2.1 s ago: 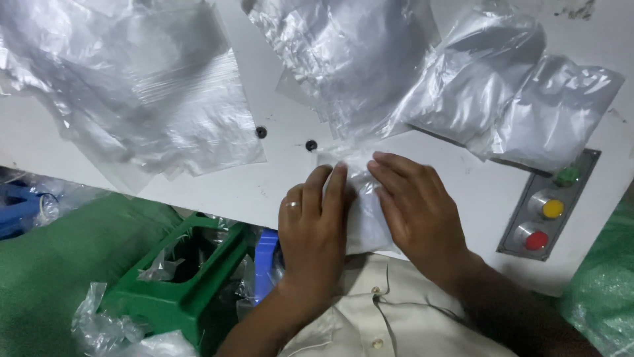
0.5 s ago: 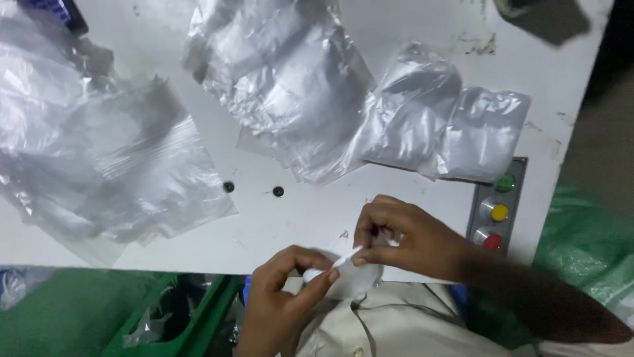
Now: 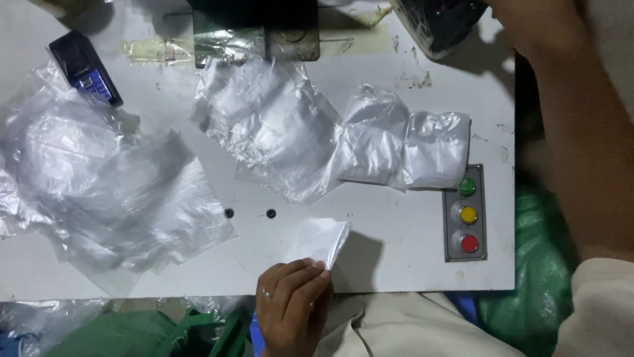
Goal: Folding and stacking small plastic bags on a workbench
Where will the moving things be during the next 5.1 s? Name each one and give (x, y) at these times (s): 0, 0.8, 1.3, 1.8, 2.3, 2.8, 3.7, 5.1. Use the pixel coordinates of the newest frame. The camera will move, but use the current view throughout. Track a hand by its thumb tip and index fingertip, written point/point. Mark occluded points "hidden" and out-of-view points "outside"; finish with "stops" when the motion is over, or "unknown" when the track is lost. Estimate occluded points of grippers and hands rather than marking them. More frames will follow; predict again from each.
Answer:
small folded plastic packet: (319, 245) (341, 243) (495, 161) (436, 157) stops
bundle of translucent plastic bags: (269, 124) (269, 124) (269, 124) (271, 123) (378, 309) (376, 251) (394, 232) (335, 249)
clear plastic outer bag: (168, 203) (168, 203) (168, 203) (168, 203) (168, 203) (168, 203) (187, 201) (334, 244)
left hand: (333, 279)/(327, 277) (371, 264)/(367, 260) (264, 151)/(242, 150) (258, 133)/(242, 147) (350, 331)/(361, 308) (319, 291)/(293, 257) (200, 226)/(197, 232) (362, 252)/(349, 242)

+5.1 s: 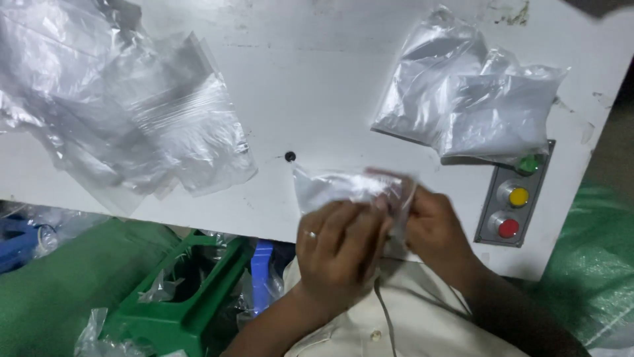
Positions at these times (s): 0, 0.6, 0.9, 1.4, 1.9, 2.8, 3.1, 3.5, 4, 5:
bundle of translucent plastic bags: (355, 208) (358, 192) (351, 204) (342, 208) (359, 236) (364, 205) (376, 201) (395, 184) (581, 142) (483, 119)
clear plastic outer bag: (355, 203) (357, 188) (351, 199) (342, 205) (359, 235) (366, 206) (377, 201) (397, 184) (583, 143) (483, 119)
small filled plastic packet: (424, 84) (424, 84) (424, 84) (424, 84) (424, 84) (424, 84) (424, 84) (424, 84) (433, 83) (360, 242)
left hand: (390, 220)/(377, 207) (340, 184)/(343, 157) (349, 198)/(343, 193) (327, 198)/(326, 193) (343, 213)/(337, 209) (367, 241)/(364, 245) (386, 244)/(384, 242) (411, 226)/(411, 225) (448, 80)/(454, 49) (343, 219)/(335, 211)
right hand: (398, 215)/(384, 210) (368, 200)/(369, 170) (371, 237)/(371, 199) (356, 259)/(345, 224) (369, 219)/(364, 208) outside outside (414, 209)/(441, 231) (518, 185)/(553, 162) (367, 227)/(365, 213)

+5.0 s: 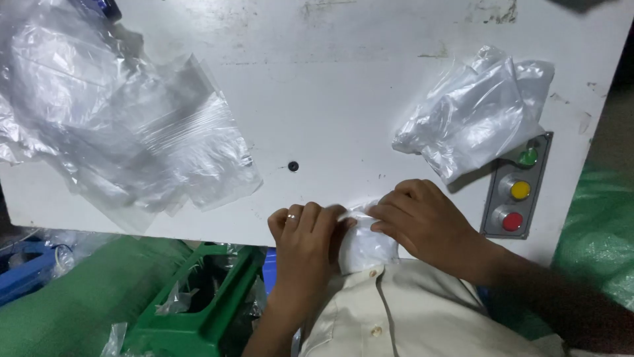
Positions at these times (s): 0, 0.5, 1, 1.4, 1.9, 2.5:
small filled plastic packet: (367, 241) (356, 237) (343, 196) (358, 196) (464, 176) (492, 72)
small filled plastic packet: (421, 127) (421, 127) (421, 127) (421, 127) (421, 127) (400, 138)
left hand: (348, 221)/(340, 213) (343, 258)/(331, 266) (364, 238)/(363, 238) (395, 222)/(392, 223) (372, 196)/(377, 188) (374, 164)/(370, 143)
right hand: (372, 227)/(370, 213) (489, 99)/(507, 93) outside (405, 201)/(414, 219) (495, 185)/(474, 165) (504, 120)/(498, 64)

